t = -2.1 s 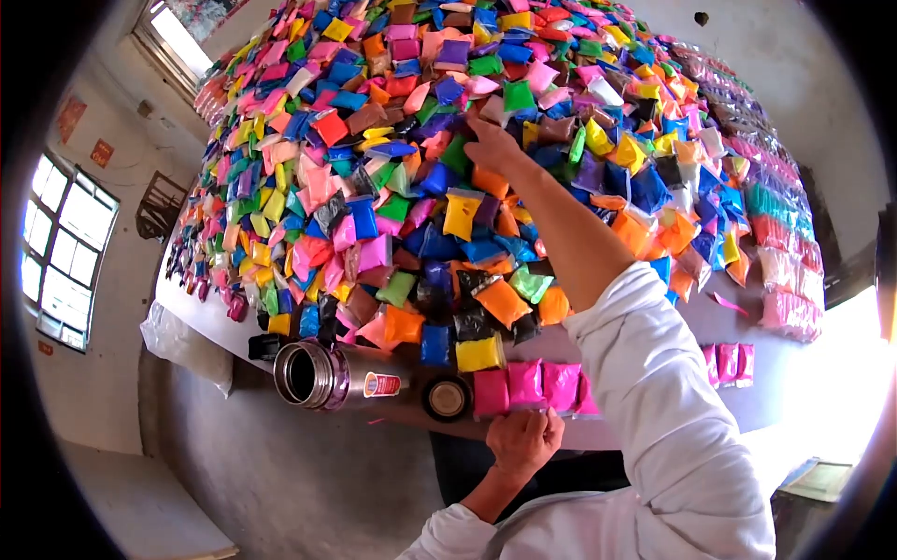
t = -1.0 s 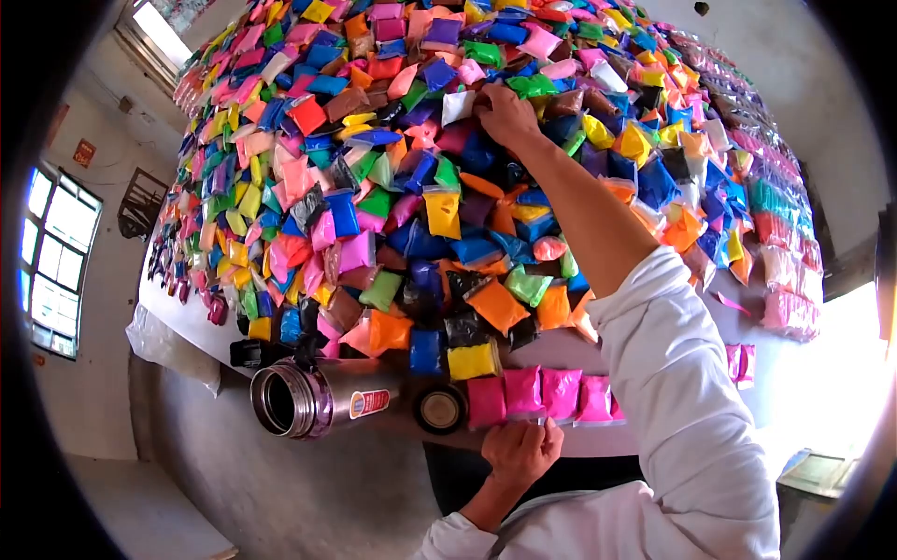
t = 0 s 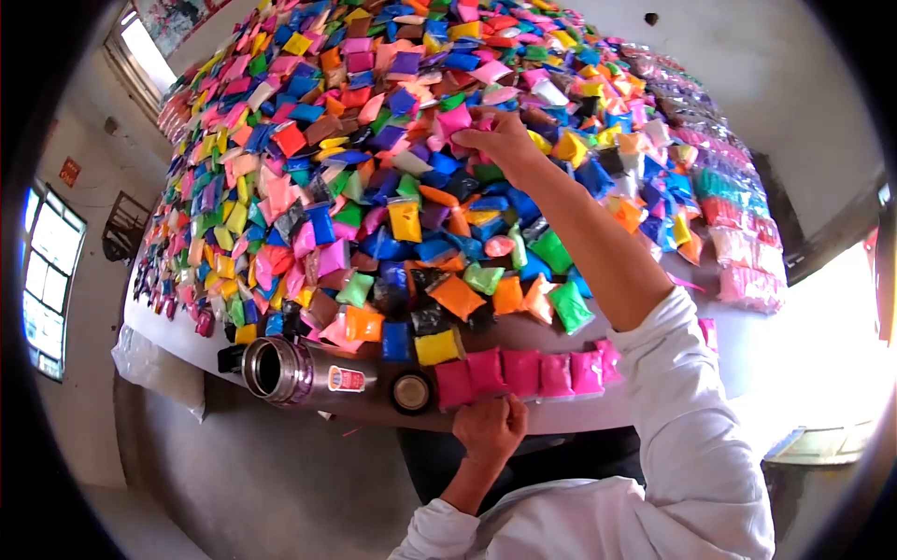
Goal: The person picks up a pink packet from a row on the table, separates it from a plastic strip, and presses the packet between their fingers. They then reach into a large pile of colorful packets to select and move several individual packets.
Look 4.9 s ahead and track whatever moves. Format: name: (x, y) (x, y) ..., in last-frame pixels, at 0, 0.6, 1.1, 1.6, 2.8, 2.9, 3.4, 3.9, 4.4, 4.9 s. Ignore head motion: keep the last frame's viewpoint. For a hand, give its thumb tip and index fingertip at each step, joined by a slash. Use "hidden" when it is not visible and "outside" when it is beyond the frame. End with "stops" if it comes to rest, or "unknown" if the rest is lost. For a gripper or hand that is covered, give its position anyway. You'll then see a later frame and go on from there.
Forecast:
pink clay packet: (453, 125) (654, 380) (665, 382) (664, 384) (597, 448) (595, 449) (592, 446) (590, 443) (596, 455) (596, 459)
pink clay packet: (484, 123) (681, 395) (706, 395) (757, 356) stops
left hand: (514, 396)/(505, 417) (559, 427)/(550, 445) (614, 461)/(597, 471) (616, 455)/(604, 469) (606, 470)/(603, 475) (602, 468)/(599, 477) (604, 469)/(595, 477) (601, 465)/(594, 475) (607, 472)/(600, 471) (613, 476)/(601, 482)
right hand: (455, 128)/(456, 125) (667, 405)/(674, 387) (705, 396)/(706, 381) (757, 352)/(772, 344) (624, 457)/(607, 457) (618, 460)/(604, 459) (608, 458)/(600, 454) (608, 459)/(598, 455) (616, 465)/(613, 463) (716, 353)/(718, 348)

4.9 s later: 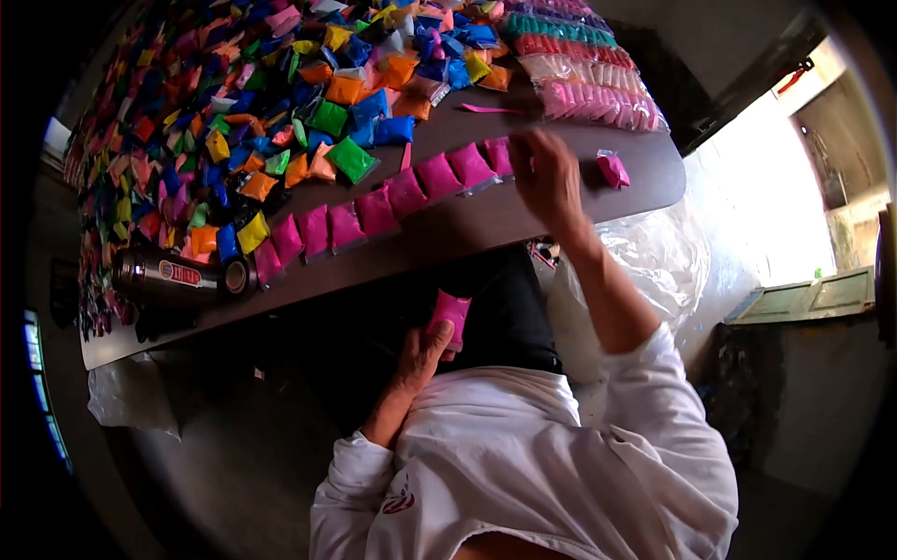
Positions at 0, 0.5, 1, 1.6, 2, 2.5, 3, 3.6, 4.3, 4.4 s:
pink clay packet: (448, 318) (430, 275) (423, 267) (460, 257) (462, 249) stops
thin pink plastic tool: (486, 109) hidden hidden (491, 229) hidden hidden hidden (478, 225) (476, 238) (477, 237)
left hand: (447, 324)/(452, 341) (426, 280)/(439, 304) (417, 270)/(436, 299) (461, 258)/(469, 288) (467, 250)/(479, 281) (468, 252)/(479, 278) (469, 253)/(479, 280) (469, 255)/(473, 279) (475, 264)/(475, 282) (475, 260)/(477, 280)
right hand: (515, 147)/(516, 142) (481, 106)/(484, 102) (469, 107)/(483, 99) (502, 238)/(501, 231) (484, 241)/(491, 236) (489, 235)/(496, 233) (484, 235)/(492, 235) (488, 226)/(496, 226) (487, 238)/(493, 238) (479, 251)/(487, 248)

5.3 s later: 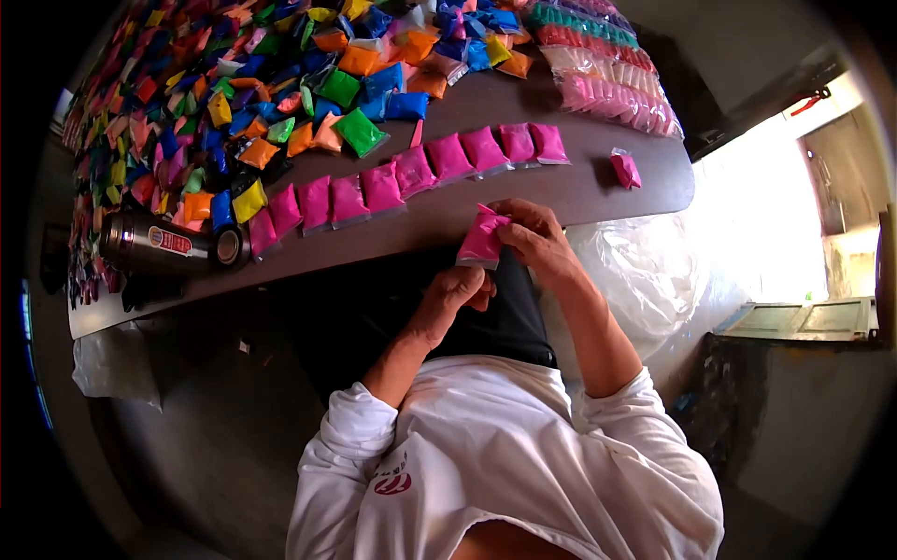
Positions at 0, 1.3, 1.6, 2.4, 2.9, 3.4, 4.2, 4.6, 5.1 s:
pink clay packet: (482, 239) (457, 227) (455, 228) (451, 234) (446, 239) (431, 239) stops
thin pink plastic tool: (489, 211) (487, 197) (482, 199) (466, 204) (451, 204) hidden hidden (451, 209) hidden
left hand: (476, 270)/(486, 290) (463, 237)/(465, 270) (463, 238)/(465, 273) (460, 239)/(460, 278) (458, 241)/(458, 284) (457, 241)/(453, 282) (452, 245)/(451, 289) (452, 251)/(454, 294) (451, 244)/(452, 287)
right hand: (503, 231)/(487, 215) (502, 204)/(510, 204) (478, 212)/(485, 208) (478, 200)/(487, 199) (472, 203)/(478, 199) (461, 219)/(463, 212) (463, 213)/(464, 206) (468, 207)/(472, 202) (460, 208)/(461, 204)

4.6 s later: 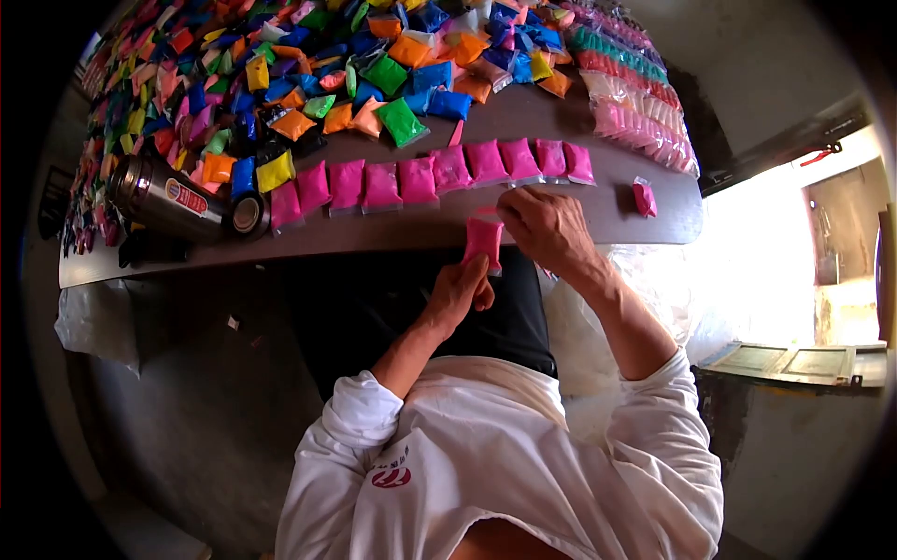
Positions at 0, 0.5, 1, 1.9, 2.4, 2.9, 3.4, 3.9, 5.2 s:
pink clay packet: (482, 244) (481, 239) (485, 250) (586, 217) (608, 162) (602, 158) (607, 163) stops
pink clay packet: (643, 197) (643, 197) (643, 197) (643, 197) (643, 197) (643, 197) (643, 197) (643, 197) (477, 293)
thin pink plastic tool: (489, 211) hidden hidden hidden hidden hidden (571, 143) (676, 194) (515, 279)
left hand: (485, 252)/(477, 295) (485, 245)/(477, 287) (486, 261)/(478, 300) (517, 295)/(496, 323) (457, 278)/(447, 302) (453, 277)/(445, 301) (450, 278)/(442, 301) (443, 277)/(440, 299) (461, 302)/(469, 330)
right hand: (506, 212)/(510, 207) (495, 212)/(496, 208) (505, 254)/(504, 261) (589, 219)/(582, 211) (614, 160)/(614, 166) (606, 156)/(611, 162) (584, 156)/(581, 138) (671, 191)/(673, 188) (483, 298)/(472, 299)

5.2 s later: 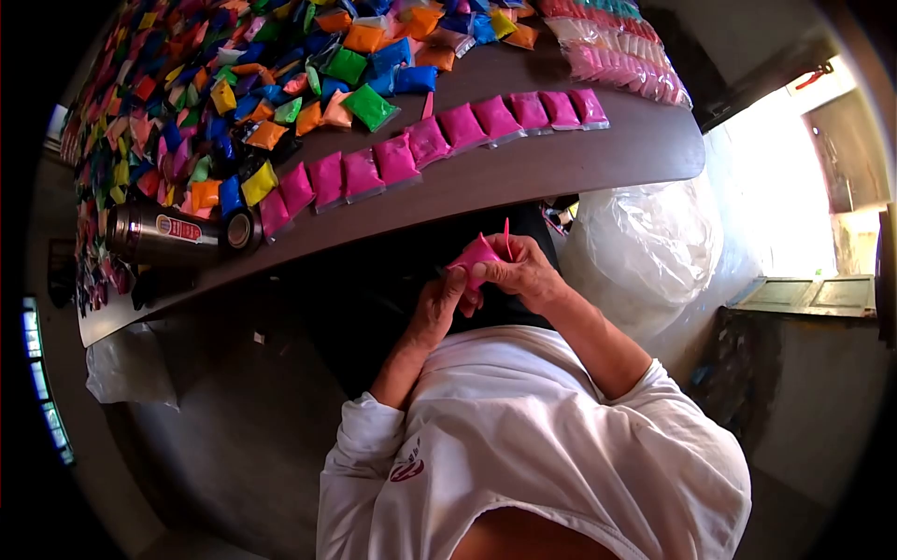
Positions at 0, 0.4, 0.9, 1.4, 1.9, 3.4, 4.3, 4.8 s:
pink clay packet: (475, 260) (474, 270) (506, 261) (530, 261) (504, 207) (518, 207) (543, 204) (557, 227)
thin pink plastic tool: (507, 239) (512, 246) (524, 247) (537, 225) (550, 203) (510, 217) (530, 221) (540, 224)
left hand: (458, 273)/(474, 300) (485, 291)/(486, 306) (498, 294)/(499, 303) (515, 296)/(511, 285) (487, 226)/(488, 247) (495, 233)/(492, 230) (504, 231)/(499, 227) (516, 250)/(508, 251)
right hand: (477, 265)/(468, 268) (480, 268)/(473, 272) (493, 270)/(488, 272) (496, 284)/(490, 284) (554, 210)/(541, 224) (519, 230)/(527, 228) (517, 229)/(526, 229) (545, 241)/(555, 242)

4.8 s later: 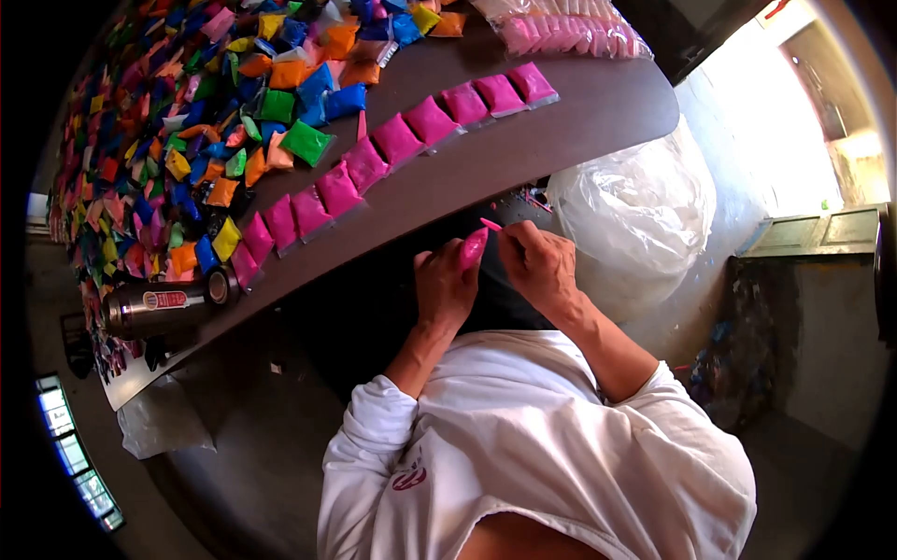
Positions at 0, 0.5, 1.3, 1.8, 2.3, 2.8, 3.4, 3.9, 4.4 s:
pink clay packet: (472, 248) (496, 251) (489, 258) (482, 252) (484, 254) (478, 253) (483, 259) stops
thin pink plastic tool: (492, 225) (509, 257) (515, 241) (524, 232) (517, 235) (498, 254) (510, 242) (508, 258) (519, 227)
left hand: (478, 254)/(470, 257) (490, 257)/(483, 254) (504, 280)/(488, 269) (475, 253)/(484, 277) (478, 255)/(482, 281) (468, 254)/(481, 281) (467, 260)/(487, 282) (471, 259)/(485, 284) (475, 264)/(485, 290)
right hand: (500, 242)/(511, 242) (520, 263)/(525, 263) (514, 254)/(508, 262) (529, 241)/(527, 246) (527, 248)/(531, 244) (509, 253)/(510, 249) (521, 254)/(524, 249) (520, 265)/(524, 262) (529, 242)/(530, 239)

